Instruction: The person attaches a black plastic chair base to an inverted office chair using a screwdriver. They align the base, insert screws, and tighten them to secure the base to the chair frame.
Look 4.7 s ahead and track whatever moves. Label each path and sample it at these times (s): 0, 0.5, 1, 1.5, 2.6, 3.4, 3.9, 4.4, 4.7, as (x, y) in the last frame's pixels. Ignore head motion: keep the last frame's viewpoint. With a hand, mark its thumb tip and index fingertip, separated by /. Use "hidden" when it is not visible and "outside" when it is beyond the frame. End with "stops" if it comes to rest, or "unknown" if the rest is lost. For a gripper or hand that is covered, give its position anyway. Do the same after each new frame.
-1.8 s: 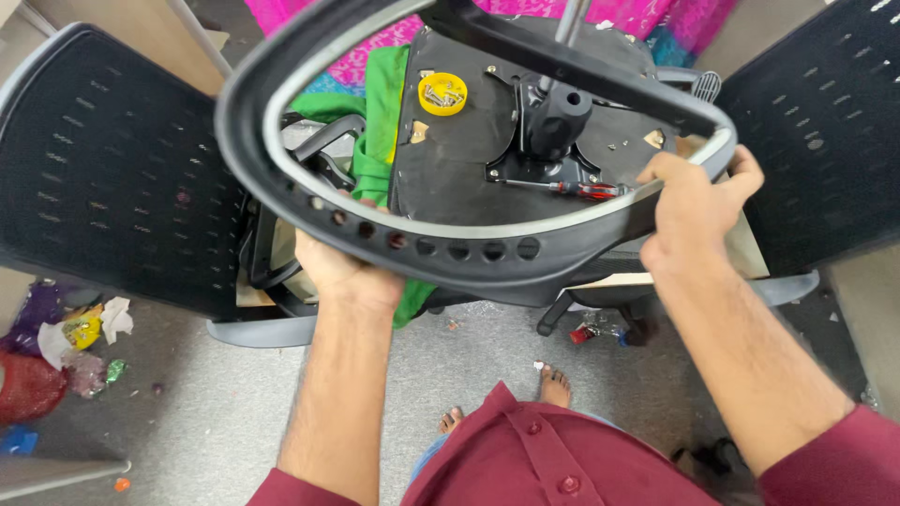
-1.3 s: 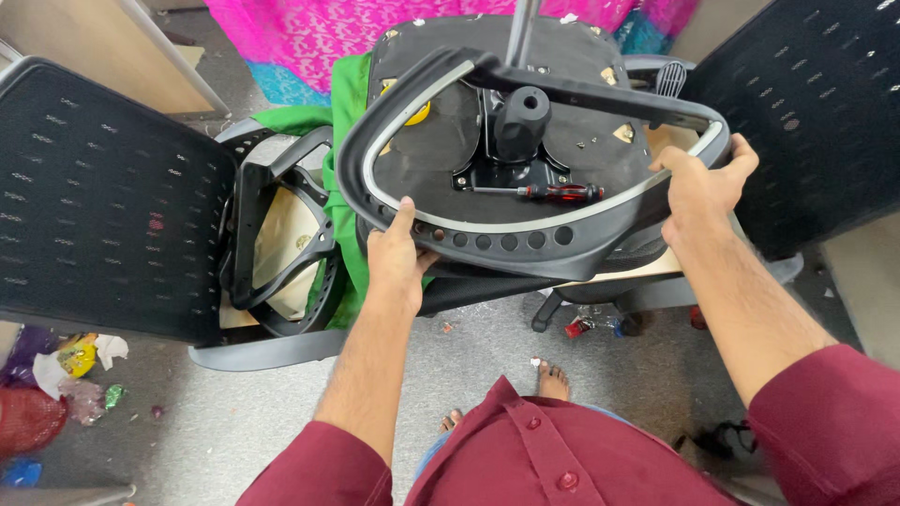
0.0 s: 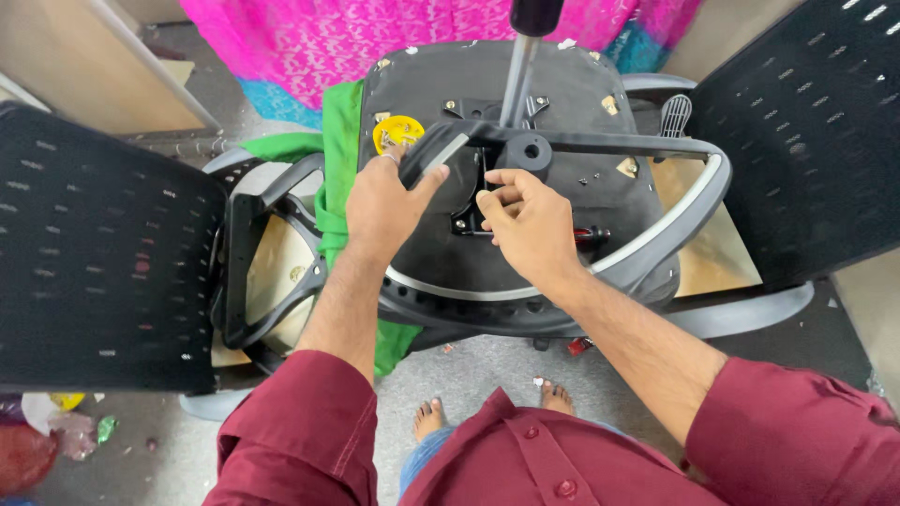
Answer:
black plastic armrest frame with groove: (485, 309) (489, 307) (497, 303) (490, 307) (544, 298) (531, 302) (524, 302) (515, 307) (515, 307)
curved silver trim strip: (520, 294) (456, 283) (442, 273) (445, 278) (491, 264) (482, 268) (529, 276) (527, 218) (580, 49)
left hand: (442, 172)/(402, 152) (457, 176)/(436, 170) (462, 169)/(436, 158) (456, 170)/(427, 149) (428, 166)/(415, 182) (433, 164)/(420, 177) (417, 174)/(407, 178) (375, 182)/(393, 157) (366, 155)/(386, 160)
right hand: (482, 197)/(488, 180) (460, 139)/(476, 148) (469, 138)/(474, 141) (465, 134)/(466, 144) (385, 275)/(408, 260) (593, 244)/(603, 249) (691, 192)/(694, 180) (671, 170)/(686, 148) (671, 142)/(683, 144)

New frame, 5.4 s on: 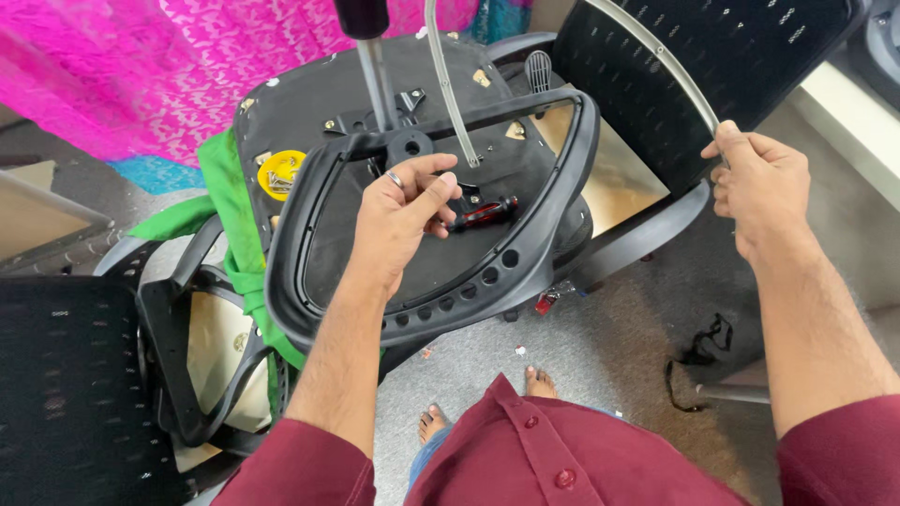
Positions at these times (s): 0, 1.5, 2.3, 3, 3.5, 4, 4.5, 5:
black plastic armrest frame with groove: (457, 298) (457, 298) (457, 313) (483, 305) (706, 178) (778, 80) (640, 105) (630, 140)
curved silver trim strip: (598, 3) (340, 109) (413, 84) stops
left hand: (448, 181)/(454, 166) (417, 237)/(408, 221) (283, 262)/(282, 273) (310, 228)/(332, 248) (497, 176)/(512, 197) (585, 201)/(556, 190) (562, 212)/(554, 207) (561, 213)/(554, 209)
right hand: (724, 124)/(708, 157) (481, 95)/(462, 80) (561, 131)/(579, 134) (581, 169)/(608, 164) (628, 223)/(648, 215) (760, 147)/(766, 109) (660, 144)/(646, 126) (649, 152)/(643, 125)

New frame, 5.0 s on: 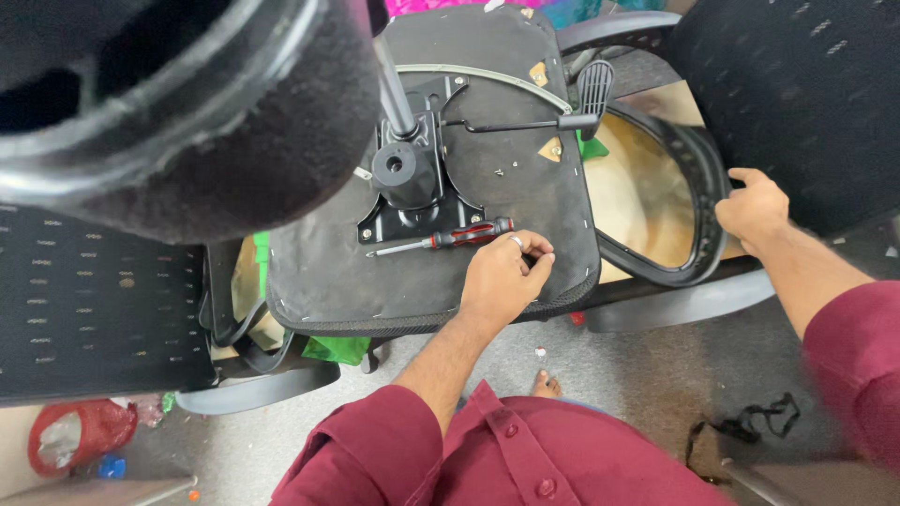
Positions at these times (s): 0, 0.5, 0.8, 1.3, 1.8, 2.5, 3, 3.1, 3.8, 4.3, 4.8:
black plastic armrest frame with groove: (707, 183) (711, 224) (711, 224) (711, 224) (711, 224) (711, 224) (711, 224) (711, 224) (711, 224) hidden hidden
curved silver trim strip: (429, 67) (429, 67) (429, 67) (429, 67) (385, 54) (413, 55) stops
black perforated plastic armrest frame: (253, 316) (253, 316) (253, 316) (253, 316) (253, 316) (253, 316) (253, 316) (253, 316) (253, 316) (253, 316) (274, 236)
red and black screwdriver: (450, 239) (450, 239) (450, 239) (450, 239) (450, 239) (440, 247) (444, 255) (438, 257) (323, 257) (312, 217) (309, 243)
left hand: (549, 260)/(546, 252) (554, 266)/(552, 257) (529, 270)/(529, 262) (378, 199)/(372, 191) (363, 137)/(374, 144) (301, 156)/(295, 145) (308, 222)/(305, 210) (317, 234)/(318, 225) (232, 258)/(259, 254) (231, 274)/(249, 270) (283, 331)/(275, 301)
right hand: (722, 205)/(730, 170) (628, 204)/(632, 174) (552, 227)/(549, 202) (464, 234)/(482, 213) (399, 235)/(418, 219) (428, 244)/(421, 213) (424, 270)/(423, 246) (415, 273)/(413, 249) (318, 282)/(306, 244) (264, 169)/(272, 179) (237, 230)/(255, 221)

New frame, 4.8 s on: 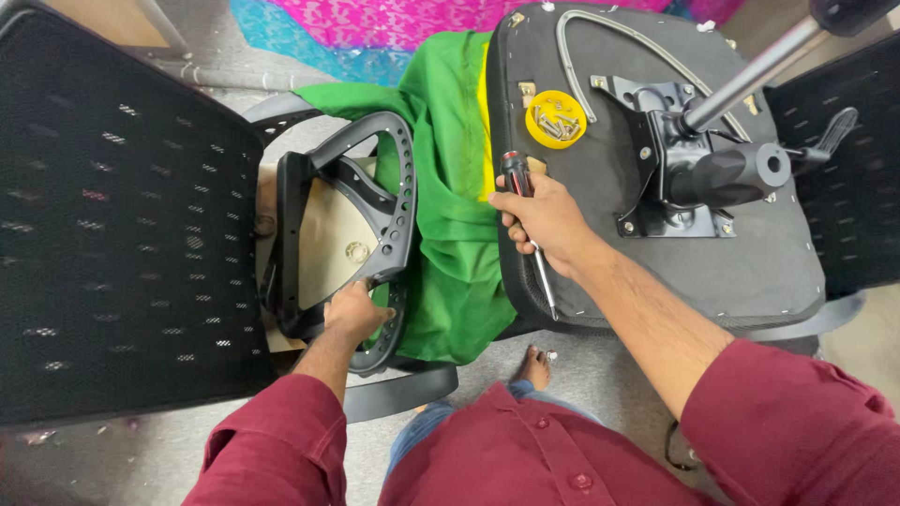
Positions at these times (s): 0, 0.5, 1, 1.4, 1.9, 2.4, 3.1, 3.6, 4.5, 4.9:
black perforated plastic armrest frame: (405, 204) (400, 212) (398, 210) (387, 176) (365, 222) (385, 123) (701, 138) (823, 168) (859, 249) (862, 292)
red and black screwdriver: (529, 225) (536, 226) (538, 225) (474, 235) (443, 250) (517, 174) (773, 206) (849, 255) (789, 250) (744, 333)
left hand: (391, 316)/(368, 280) (375, 294)/(380, 277) (373, 285)/(376, 273) (362, 247)/(359, 224) (407, 268)/(378, 265) (253, 231)/(214, 209) (512, 239)/(512, 240) (602, 260)/(597, 268) (637, 202)/(633, 189) (588, 216)/(574, 188)
right hand: (493, 198)/(498, 191) (495, 200)/(501, 187) (496, 199)/(502, 186) (422, 198)/(437, 209) (396, 237)/(408, 242) (477, 177)/(485, 172) (746, 236)/(745, 225) (842, 282)/(837, 239) (785, 270)/(787, 252) (792, 299)/(798, 302)

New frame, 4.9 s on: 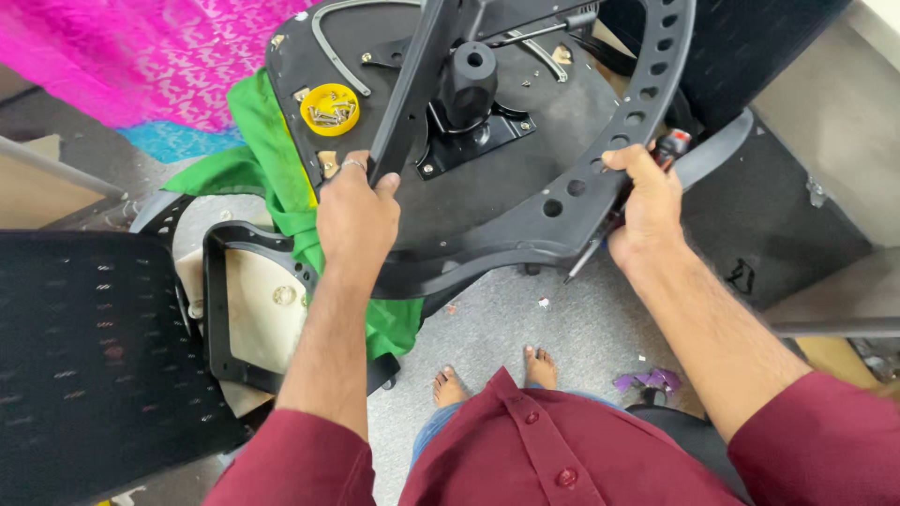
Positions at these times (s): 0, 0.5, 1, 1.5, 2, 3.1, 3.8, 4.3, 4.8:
black perforated plastic armrest frame: (636, 119) (571, 222) (575, 228) (565, 233) (531, 251) (574, 259) (557, 270) (497, 254) (528, 266)
red and black screwdriver: (626, 204) (654, 248) (695, 185) (701, 178) (695, 200) (701, 116) (684, 29) (669, 32) (670, 33)
left hand: (392, 182)/(370, 164) (399, 131)/(391, 101) (356, 195)/(294, 179) (366, 196)/(347, 184) (363, 103)/(354, 95) (519, 164)/(514, 141) (608, 135)/(595, 138) (609, 133)/(601, 137) (630, 135)/(610, 143)
right hand: (611, 155)/(626, 153) (647, 179)/(645, 203) (648, 143)/(696, 145) (644, 162)/(695, 138) (663, 230)/(696, 245) (670, 130)/(685, 126) (665, 18)/outside (648, 25)/(663, 21) (653, 38)/outside

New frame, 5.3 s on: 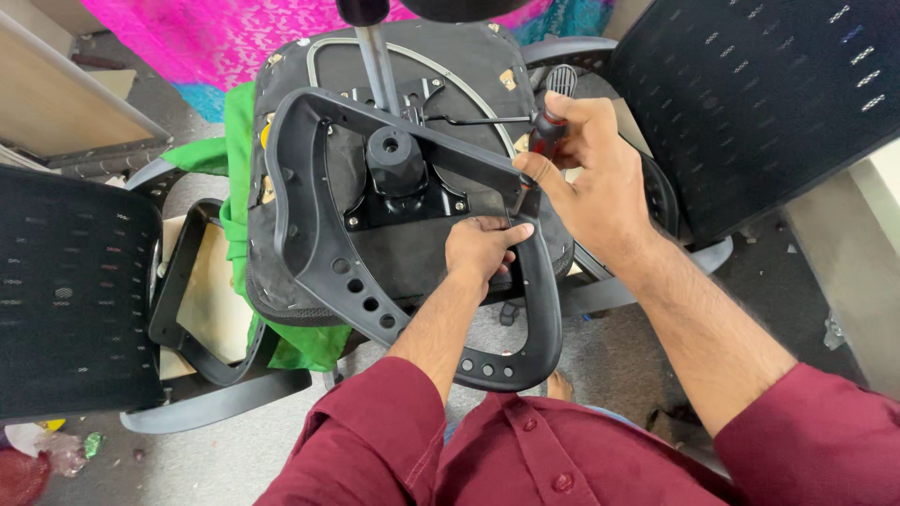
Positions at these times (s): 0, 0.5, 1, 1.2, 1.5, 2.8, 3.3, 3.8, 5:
right hand: (519, 160)/(556, 104) (534, 154)/(576, 119) (523, 168)/(558, 125) (534, 143)/(566, 120) (532, 153)/(546, 121) (525, 152)/(549, 117) (544, 151)/(552, 108) (543, 143)/(557, 102) (534, 149)/(544, 111)

